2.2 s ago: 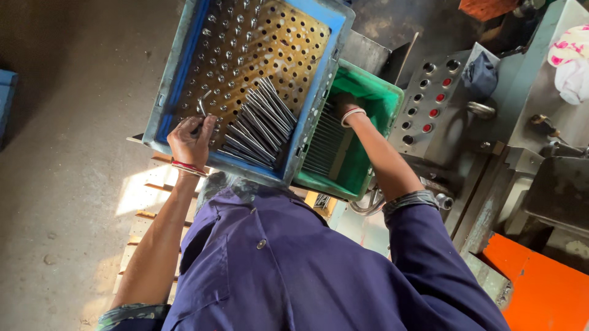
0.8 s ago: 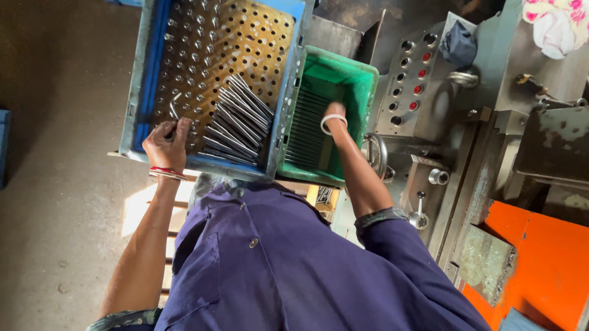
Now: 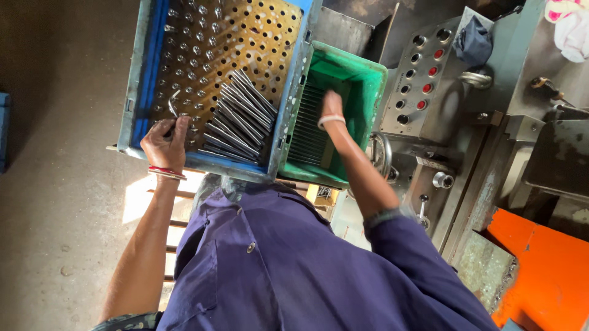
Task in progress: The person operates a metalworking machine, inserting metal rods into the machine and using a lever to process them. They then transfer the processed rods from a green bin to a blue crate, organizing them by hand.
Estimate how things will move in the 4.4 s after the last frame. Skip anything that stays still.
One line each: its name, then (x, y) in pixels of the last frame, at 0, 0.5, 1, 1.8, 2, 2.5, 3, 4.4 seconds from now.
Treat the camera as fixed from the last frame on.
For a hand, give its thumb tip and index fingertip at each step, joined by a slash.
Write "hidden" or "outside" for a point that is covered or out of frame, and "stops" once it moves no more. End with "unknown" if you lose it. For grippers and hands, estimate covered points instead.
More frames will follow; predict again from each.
small bunch of steel rods: hidden hidden hidden (254, 91) (253, 88) (339, 81) (331, 79) (322, 84)
right hand: (315, 99)/(321, 91) (320, 120)/(327, 121) (319, 143)/(322, 145) (255, 94)/(259, 87) (245, 91)/(250, 81) (332, 87)/(335, 83) (325, 71)/(321, 67) (314, 84)/(311, 64)

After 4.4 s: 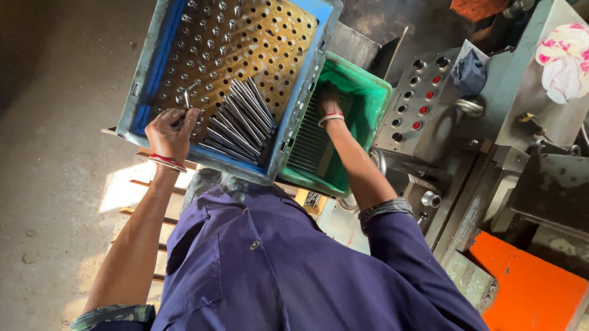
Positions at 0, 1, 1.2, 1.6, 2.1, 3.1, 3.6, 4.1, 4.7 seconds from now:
metal gauge tool with bent hex key: (187, 100) (182, 101) (181, 101) (179, 100) (177, 102) (178, 101) (177, 101) (176, 105) (182, 103)
left hand: (196, 111)/(189, 112) (193, 111)/(185, 113) (191, 111)/(183, 115) (189, 111)/(184, 114) (188, 111)/(182, 116) (189, 110)/(183, 116) (187, 113)/(182, 118) (185, 117)/(184, 121) (192, 112)/(187, 116)
right hand: (318, 94)/(317, 74) (341, 105)/(341, 106) (337, 113)/(338, 110) (326, 118)/(331, 122) (318, 139)/(324, 141) (286, 147)/(292, 144) (313, 162)/(316, 159) (317, 161)/(318, 159) (307, 130)/(310, 128)

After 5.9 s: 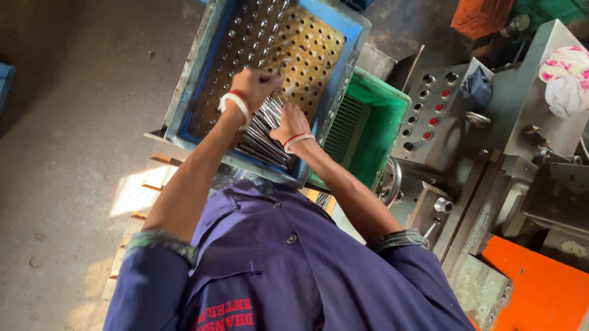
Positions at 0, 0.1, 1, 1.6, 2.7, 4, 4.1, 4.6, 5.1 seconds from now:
metal gauge tool with bent hex key: (276, 81) (294, 80) (292, 66) (292, 71) stops
bunch of steel rods: (279, 120) (277, 120) (293, 125) (271, 104) (357, 109) (323, 161) (326, 159) (330, 153) (328, 154)
left hand: (283, 77)/(280, 79) (305, 71)/(298, 77) (300, 80)/(282, 47) (270, 123)/(260, 121) (307, 75)/(329, 80) (250, 136)/(247, 127) stops
right hand: (272, 129)/(285, 109) (270, 129)/(282, 111) (281, 120)/(282, 115) (281, 120)/(309, 83) (345, 112)/(343, 108) (318, 173)/(325, 145) (321, 166)/(327, 145) (339, 143)/(333, 138) (337, 145)/(329, 141)

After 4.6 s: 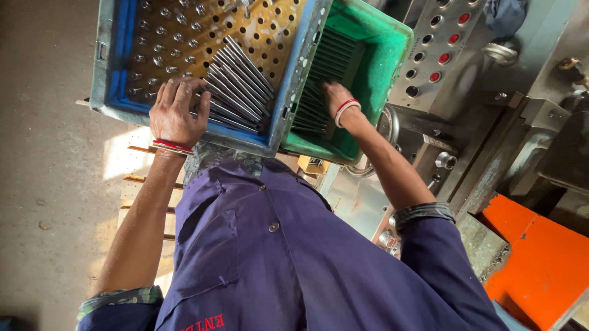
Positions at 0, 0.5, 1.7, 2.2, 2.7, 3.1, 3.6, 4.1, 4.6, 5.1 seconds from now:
bunch of steel rods: (317, 103) (315, 104) (313, 110) (310, 116) hidden hidden hidden hidden hidden hidden
bunch of steel rods: hidden hidden hidden hidden (250, 73) (252, 66) (240, 70) (248, 52) (241, 57) (341, 82)
left hand: (207, 93)/(201, 83) (207, 93)/(201, 85) (203, 94)/(201, 91) (200, 98)/(197, 92) (193, 87)/(190, 75) (192, 85)/(189, 76) (197, 77)/(189, 63) (224, 85)/(214, 65) (242, 78)/(233, 65) (299, 89)/(295, 46)
right hand: (327, 90)/(320, 84) (323, 93)/(316, 88) (329, 110)/(331, 116) (323, 122)/(327, 124) (242, 92)/(254, 58) (242, 84)/(254, 46) (239, 72)/(243, 47) (233, 62)/(239, 54) (240, 73)/(267, 31) (332, 100)/(340, 90)

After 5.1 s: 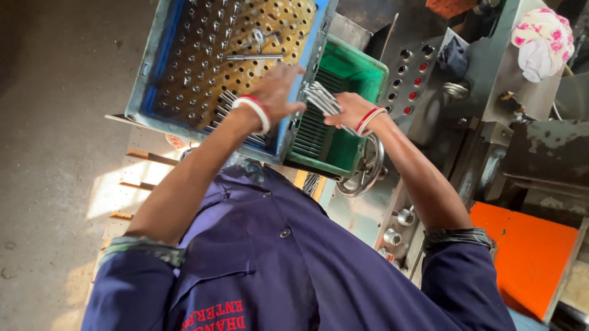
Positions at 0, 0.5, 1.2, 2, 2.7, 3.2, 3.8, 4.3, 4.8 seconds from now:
single steel rod: (255, 57) (255, 57) (255, 57) (255, 57) (255, 57) (255, 57) (260, 66) (362, 81) (341, 80)
left hand: (301, 108)/(297, 74) (226, 109)/(220, 93) (223, 109)/(220, 95) (224, 109)/(220, 95) (221, 109)/(219, 98) (221, 108)/(219, 95) (222, 105)/(219, 93) (223, 107)/(223, 97) (224, 106)/(224, 97)
right hand: (327, 122)/(333, 114) (314, 125)/(316, 104) (316, 111)/(315, 86) (337, 95)/(340, 94) (332, 105)/(333, 105) (330, 117)/(334, 109) (235, 66)/(232, 57) (352, 74)/(350, 68) (342, 71)/(336, 65)

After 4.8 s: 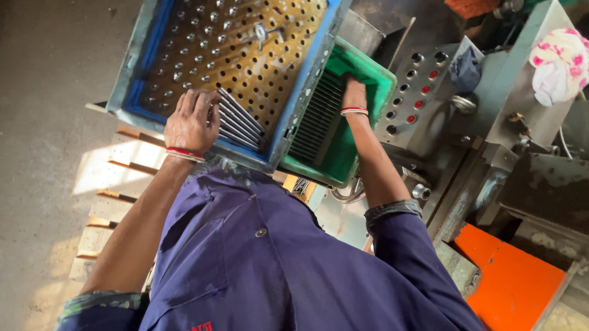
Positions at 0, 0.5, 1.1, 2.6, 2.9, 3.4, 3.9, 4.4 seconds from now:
single steel rod: (242, 110) (238, 106) (347, 94) hidden hidden hidden hidden hidden
bunch of steel rods: (234, 128) (234, 128) (234, 128) (234, 128) (231, 113) (228, 117) (246, 105) (294, 111)
left hand: (215, 106)/(215, 97) (214, 103)/(214, 93) (212, 105)/(213, 96) (195, 94)/(191, 79) (202, 99)/(196, 79) (203, 99)/(199, 83) stops
right hand: (347, 73)/(341, 67) (238, 102)/(232, 88) (359, 103)/(359, 98) (263, 124)/(268, 103) (250, 130)/(247, 98) (242, 113)/(240, 99) (245, 104)/(251, 95) (297, 122)/(299, 114)

